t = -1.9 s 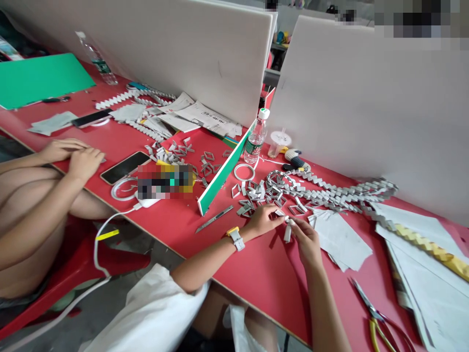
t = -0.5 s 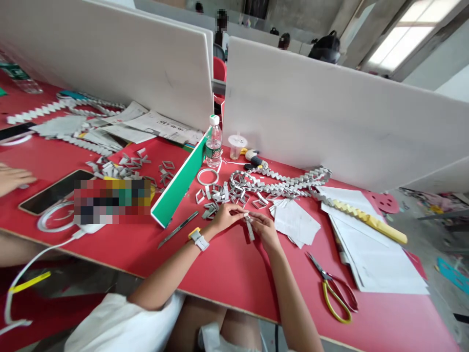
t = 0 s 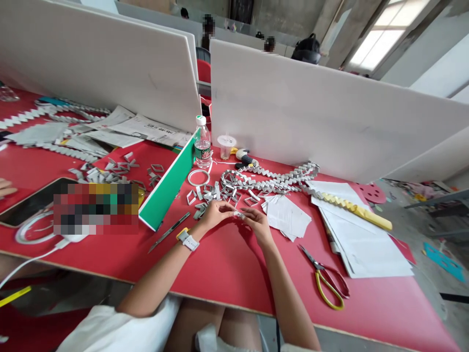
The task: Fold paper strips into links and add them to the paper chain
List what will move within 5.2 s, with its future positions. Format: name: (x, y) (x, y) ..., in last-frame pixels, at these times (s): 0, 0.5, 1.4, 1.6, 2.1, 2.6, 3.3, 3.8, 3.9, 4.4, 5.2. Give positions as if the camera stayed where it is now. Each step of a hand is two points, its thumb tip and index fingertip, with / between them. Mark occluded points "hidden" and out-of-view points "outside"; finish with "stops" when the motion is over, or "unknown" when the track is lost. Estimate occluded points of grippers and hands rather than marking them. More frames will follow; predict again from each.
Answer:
small folded paper link: (239, 214) (239, 214) (249, 219) (246, 223) (248, 221) (246, 218) (241, 218) (241, 217) (242, 217) (242, 216) (239, 211)
left hand: (237, 213)/(236, 210) (237, 213)/(238, 207) (240, 223)/(252, 221) (239, 223)/(250, 225) (241, 225)/(250, 227) (243, 223)/(246, 222) (240, 220)/(236, 220) (243, 218)/(238, 219) (243, 219)/(237, 221) (242, 219)/(241, 221) (238, 213)/(240, 208)
right hand: (243, 216)/(242, 209) (240, 217)/(242, 211) (252, 212)/(250, 212) (249, 214)/(248, 215) (257, 210)/(252, 213) (252, 210)/(250, 211) (243, 217)/(247, 213) (246, 213)/(250, 213) (246, 213)/(250, 212) (249, 213)/(249, 210) (246, 214)/(238, 210)

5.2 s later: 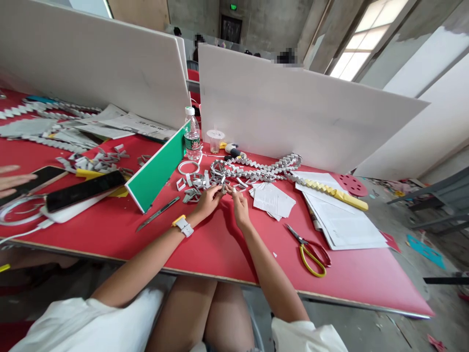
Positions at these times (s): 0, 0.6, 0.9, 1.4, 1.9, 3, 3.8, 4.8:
small folded paper link: (226, 190) (226, 197) (207, 181) hidden hidden hidden hidden hidden
white printed paper slip: (273, 199) (273, 199) (273, 199) (251, 187) (223, 200) (231, 197) (230, 198) (233, 196)
left hand: (225, 193)/(228, 189) (225, 197)/(228, 190) (211, 184)/(212, 181) (231, 202)/(230, 182) (229, 194)/(230, 195) (230, 200)/(232, 199) (230, 201)/(233, 201) unknown
right hand: (232, 191)/(225, 188) (230, 194)/(229, 198) (243, 198)/(255, 186) (245, 191)/(241, 190) (235, 192)/(236, 185) (238, 191)/(239, 188) (239, 192)/(241, 188) (245, 188)/(242, 188)

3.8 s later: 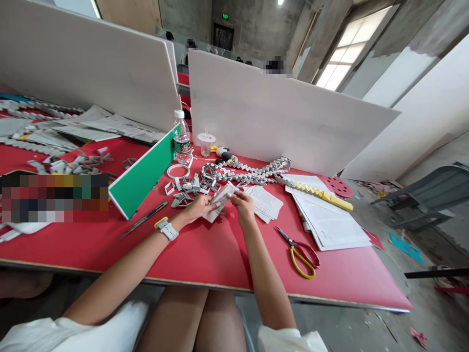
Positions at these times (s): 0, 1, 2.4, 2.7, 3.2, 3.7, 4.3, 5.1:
right hand: (230, 194)/(231, 191) (236, 190)/(232, 191) (223, 195)/(221, 197) (223, 195)/(220, 196) (221, 197)/(220, 194) (220, 198)/(220, 195) (220, 198)/(221, 196) (225, 195)/(229, 194)

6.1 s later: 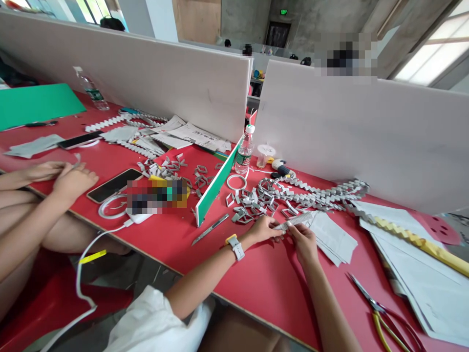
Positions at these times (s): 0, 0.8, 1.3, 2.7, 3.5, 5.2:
left hand: (285, 232)/(285, 234) (286, 232)/(285, 239) (287, 231)/(285, 242) (282, 224)/(282, 221) (279, 222)/(282, 220) unknown

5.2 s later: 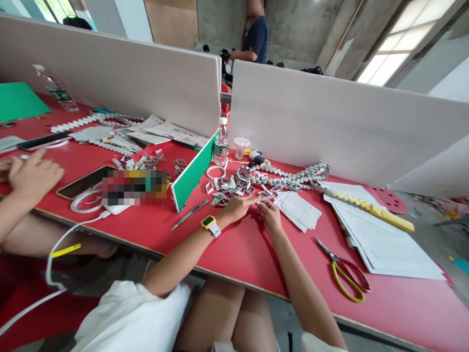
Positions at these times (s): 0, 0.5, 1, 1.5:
right hand: (257, 203)/(260, 202) (264, 197)/(260, 202) (265, 196)/(261, 200) (276, 194)/(270, 197)

